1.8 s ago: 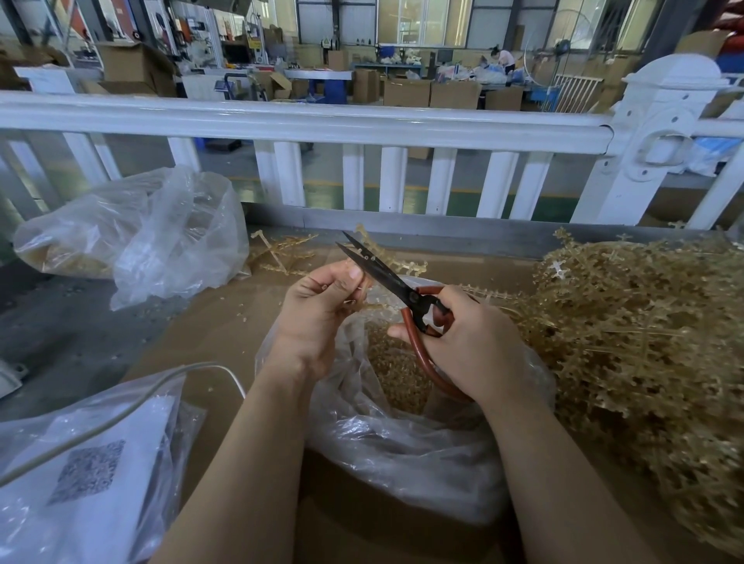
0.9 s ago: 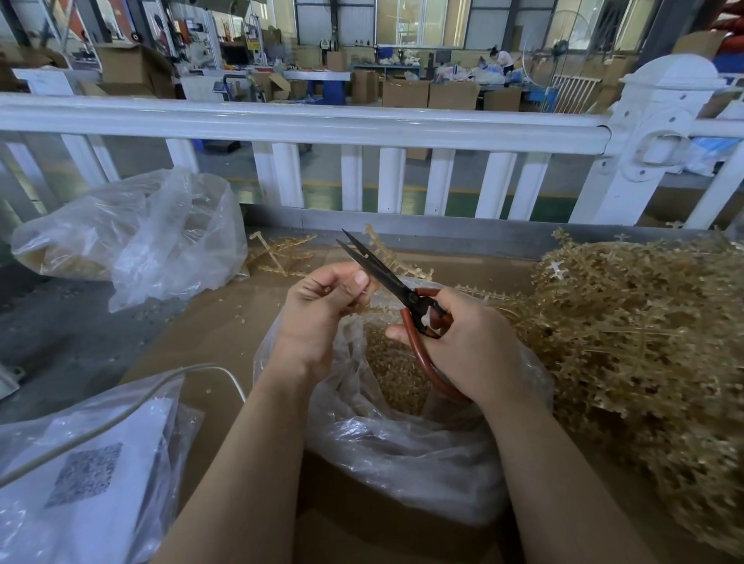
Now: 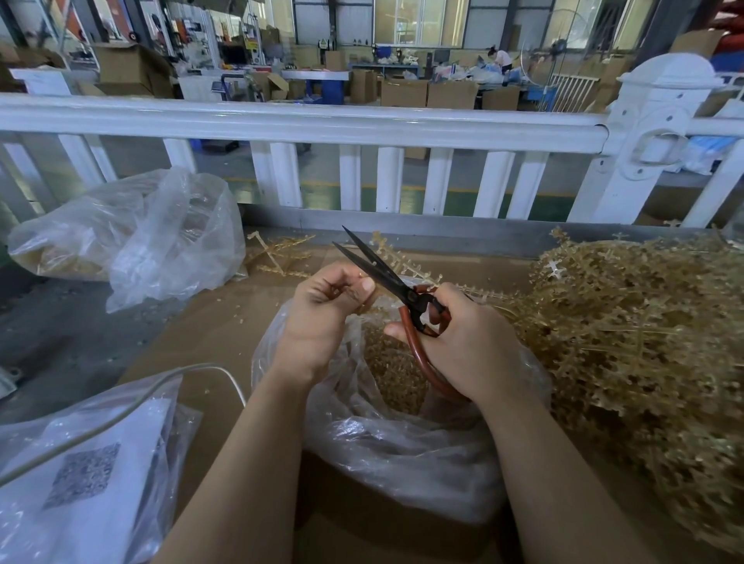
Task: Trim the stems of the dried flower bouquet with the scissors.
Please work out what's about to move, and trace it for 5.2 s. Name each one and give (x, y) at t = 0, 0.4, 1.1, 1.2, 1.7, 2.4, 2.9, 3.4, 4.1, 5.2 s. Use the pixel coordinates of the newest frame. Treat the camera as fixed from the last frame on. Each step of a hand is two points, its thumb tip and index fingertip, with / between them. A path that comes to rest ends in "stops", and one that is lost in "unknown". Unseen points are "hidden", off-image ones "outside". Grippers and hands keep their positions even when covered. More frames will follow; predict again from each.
red-handled scissors: (415, 301) (415, 300) (424, 279) (430, 275) (473, 261) (450, 267) (422, 284) (416, 290) (410, 302) (410, 302)
small golden dried flower sprig: (393, 265) (392, 265) (385, 267) (390, 277) (419, 277) (391, 279) (360, 254) (342, 253) stops
left hand: (369, 286)/(375, 285) (367, 284)/(375, 283) (370, 278)/(376, 280) (378, 285)/(385, 284) (398, 300)/(404, 304) (392, 288)/(395, 292) (365, 272)/(369, 265) (368, 278)/(368, 265) (361, 278)/(351, 267) (359, 277)/(359, 275)
right hand: (389, 327)/(432, 322) (386, 326)/(426, 319) (391, 312)/(407, 306) (394, 306)/(412, 302) (430, 282)/(447, 283) (412, 288)/(430, 286) (387, 307)/(420, 301) (389, 318)/(423, 305) (379, 330)/(411, 302) (385, 327)/(420, 311)

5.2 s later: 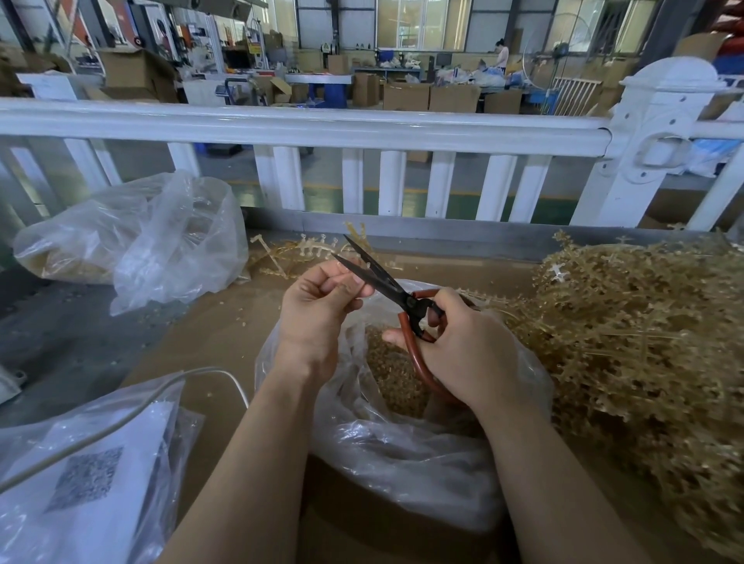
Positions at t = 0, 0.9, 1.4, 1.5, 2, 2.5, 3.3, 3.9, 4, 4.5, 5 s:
small golden dried flower sprig: (342, 252) (350, 256) (350, 257) (350, 257) (350, 260) (366, 266) (372, 268) (378, 271) (378, 271) (390, 276) (395, 279)
left hand: (362, 280)/(361, 278) (367, 285)/(370, 280) (369, 292)/(371, 286) (370, 292)/(372, 286) (347, 269)/(358, 271) (359, 277)/(362, 275) (366, 283)/(367, 288) (379, 294)/(379, 290) (378, 294)/(379, 290) (377, 292)/(375, 285) (382, 294)/(378, 284)

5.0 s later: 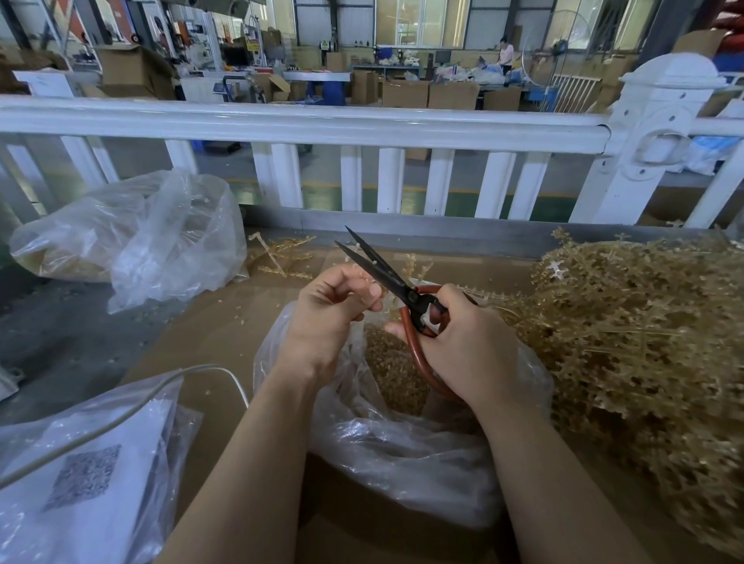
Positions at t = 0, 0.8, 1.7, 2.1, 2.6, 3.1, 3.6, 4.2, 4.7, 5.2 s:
red-handled scissors: (415, 300) (414, 301) (417, 299) (417, 301) (418, 300) (435, 281) (464, 264) (470, 263) (445, 271) (415, 296)
small golden dried flower sprig: (393, 277) (388, 285) (383, 300) (385, 300) (391, 295) (400, 264) (412, 264) (420, 288) (323, 256) (318, 252)
left hand: (380, 291)/(376, 281) (358, 271)/(366, 268) (371, 284)/(378, 290) (373, 284)/(382, 285) (376, 284)/(384, 288) (358, 270)/(365, 259) (370, 287)/(381, 285) (398, 313)/(411, 325) (356, 265)/(367, 251) (354, 272)/(361, 259)
right hand: (389, 322)/(422, 309) (388, 324)/(420, 310) (388, 324)/(428, 304) (390, 319)/(429, 310) (393, 322)/(430, 316) (402, 301)/(417, 306) (414, 302)/(442, 293) (424, 300)/(447, 292) (407, 293)/(430, 295) (386, 326)/(420, 310)

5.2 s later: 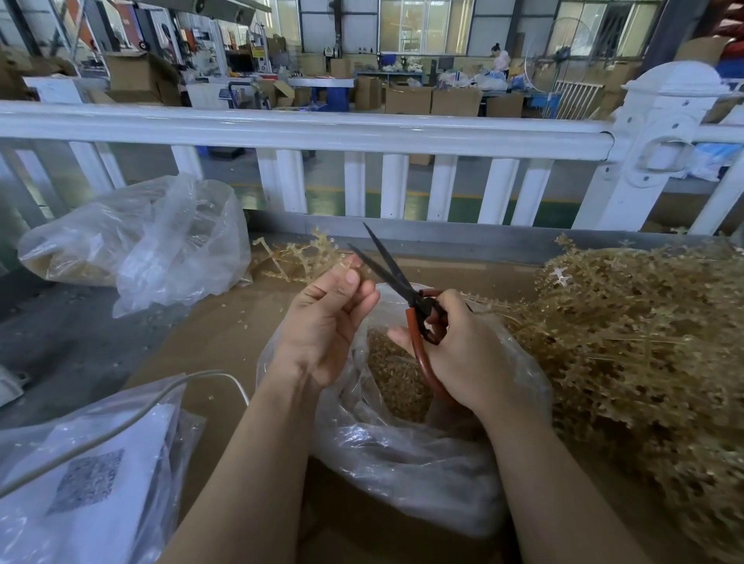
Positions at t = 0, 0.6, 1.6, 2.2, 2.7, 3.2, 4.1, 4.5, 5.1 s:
small golden dried flower sprig: (322, 258) (332, 255) (329, 254) (333, 253) (332, 254) (333, 254) (338, 252) (341, 251) (349, 252)
left hand: (358, 278)/(365, 265) (364, 285)/(372, 270) (365, 281)/(371, 269) (365, 283)/(375, 271) (363, 280)/(372, 270) (367, 285)/(375, 274) (367, 286)/(376, 279) (369, 287)/(374, 281) (375, 291)/(375, 286)

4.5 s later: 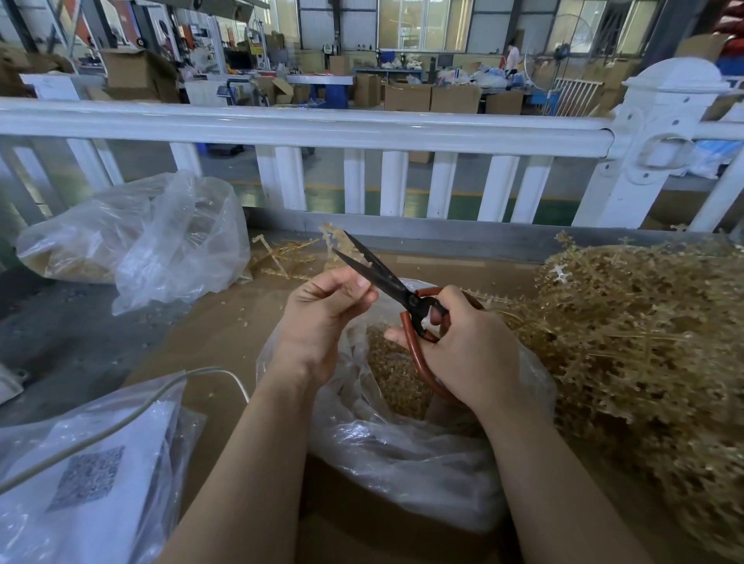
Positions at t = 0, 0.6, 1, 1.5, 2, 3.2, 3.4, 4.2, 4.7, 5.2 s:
small golden dried flower sprig: (339, 249) (348, 250) (352, 255) (360, 274) (358, 279) (355, 267) (355, 267) (364, 286) (364, 289) (356, 289)
left hand: (368, 285)/(373, 279) (374, 288)/(374, 283) (381, 292)/(378, 284) (368, 273)/(379, 300) (358, 270)/(373, 279) (365, 280)/(362, 277) (368, 286)/(366, 283) (381, 291)/(379, 286) (376, 291)/(381, 289) (360, 276)/(366, 280)

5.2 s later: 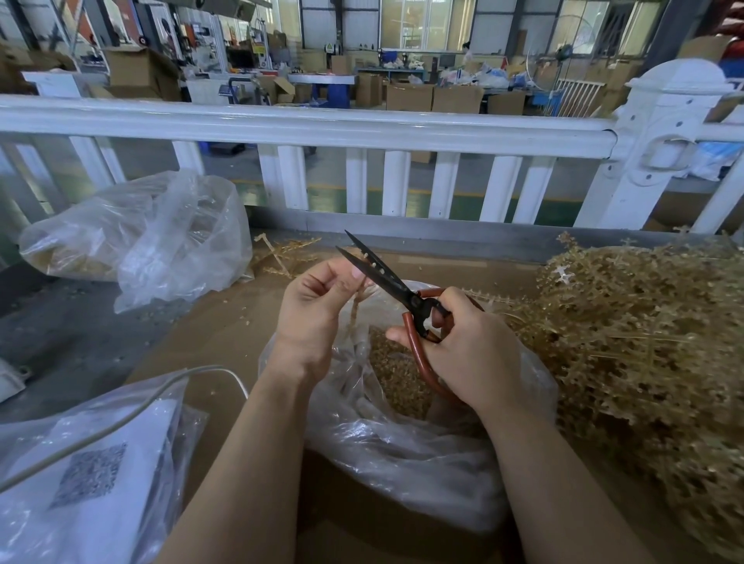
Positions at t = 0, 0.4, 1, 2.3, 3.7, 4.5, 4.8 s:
left hand: (364, 275)/(369, 279) (364, 279)/(373, 281) (366, 287)/(374, 284) (367, 279)/(370, 276) (367, 277)/(374, 289) stops

